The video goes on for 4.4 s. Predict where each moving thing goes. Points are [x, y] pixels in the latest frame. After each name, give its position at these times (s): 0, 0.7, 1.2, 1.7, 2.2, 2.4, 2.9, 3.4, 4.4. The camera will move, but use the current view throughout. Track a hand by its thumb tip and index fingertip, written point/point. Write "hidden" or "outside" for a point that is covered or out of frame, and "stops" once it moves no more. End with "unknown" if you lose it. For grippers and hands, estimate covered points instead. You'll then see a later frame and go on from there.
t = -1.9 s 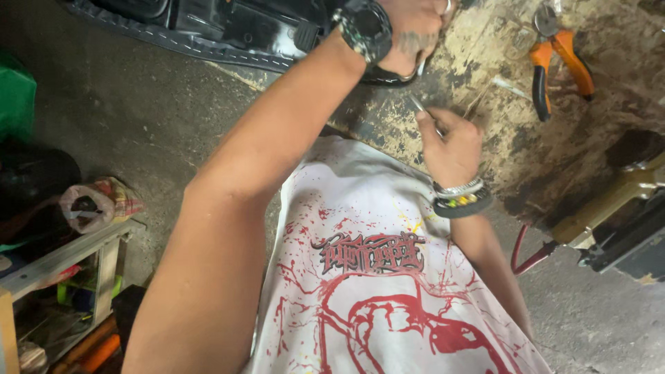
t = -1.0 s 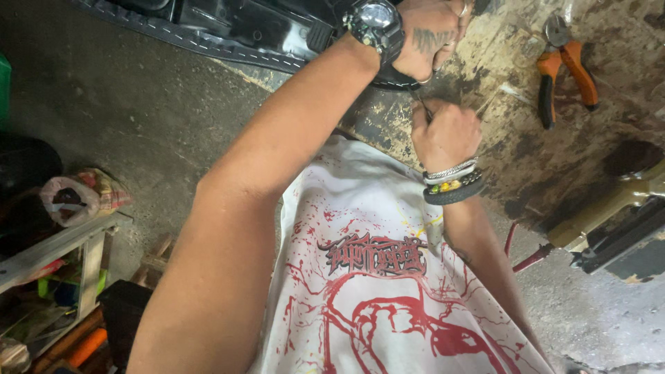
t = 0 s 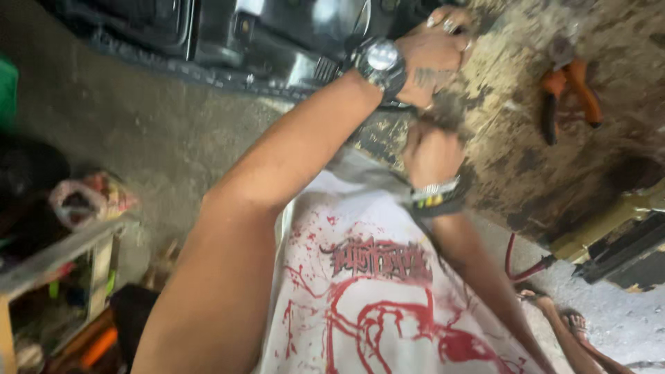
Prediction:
black motorcycle seat: [220, 33] [218, 21] [218, 17] outside outside outside outside [223, 6] [226, 11]
thin metal prying tool: [417, 123] [412, 118] [412, 118] hidden hidden hidden [526, 127] stops
orange-handled cutting pliers: [566, 85] [566, 85] [566, 85] [566, 85] [566, 85] [566, 85] [566, 85] [594, 76] [400, 143]
left hand: [420, 97]/[439, 78] [420, 96]/[438, 76] [424, 92]/[435, 79] [428, 86]/[430, 76] [426, 88]/[427, 73] [423, 89]/[425, 75] [410, 90]/[413, 83] [402, 92]/[437, 51] [400, 86]/[444, 58]
right hand: [414, 121]/[417, 127] [407, 120]/[410, 123] [406, 120]/[409, 124] [412, 107]/[414, 117] [407, 96]/[409, 116] [404, 98]/[410, 113] [537, 122]/[574, 105] [572, 108]/[583, 102] [420, 140]/[398, 141]

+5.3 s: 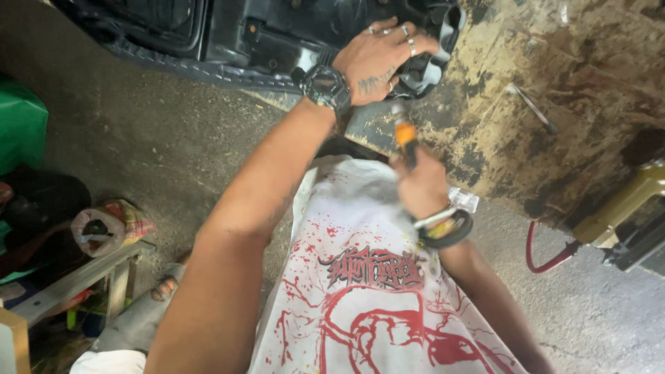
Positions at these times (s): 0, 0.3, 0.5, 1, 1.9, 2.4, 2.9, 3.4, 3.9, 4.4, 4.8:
black motorcycle seat: [231, 27] [231, 33] [236, 33] [239, 39] [273, 38] [281, 40] [279, 38] [276, 25] [254, 15] [245, 12] [241, 7]
orange-handled cutting pliers: [405, 137] [452, 161] [572, 134] [606, 114] stops
olive-gold pneumatic staple gun: [632, 208] [632, 208] [632, 208] outside [454, 130] [438, 127] [423, 116] [433, 138] [575, 247] outside outside
left hand: [392, 76]/[436, 48] [405, 99]/[433, 49] [411, 94]/[434, 49] [404, 87]/[439, 55] [443, 84]/[469, 58] [440, 91]/[468, 69] [442, 88]/[470, 80] [440, 78]/[472, 61] [409, 142]/[426, 113] [391, 111]/[395, 80] [381, 90]/[382, 86]
right hand: [401, 157]/[401, 160] [441, 180]/[453, 168] [546, 145]/[558, 148] [632, 188]/outside [490, 143]/[491, 145] [474, 141]/[477, 138] [456, 149]/[459, 130] [461, 157]/[478, 138] [563, 237]/[596, 232] [626, 238]/[656, 225] [616, 245]/[645, 231]

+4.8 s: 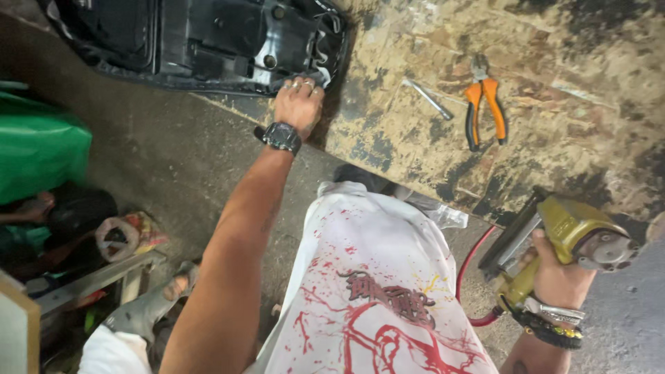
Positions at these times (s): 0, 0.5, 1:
olive-gold pneumatic staple gun: [556, 241] [553, 245] [428, 131]
left hand: [319, 99]/[318, 95] [340, 103]/[315, 82] [336, 104]/[322, 82]
right hand: [535, 233]/[564, 219] [527, 250]/[541, 239] [453, 114]/[450, 102]

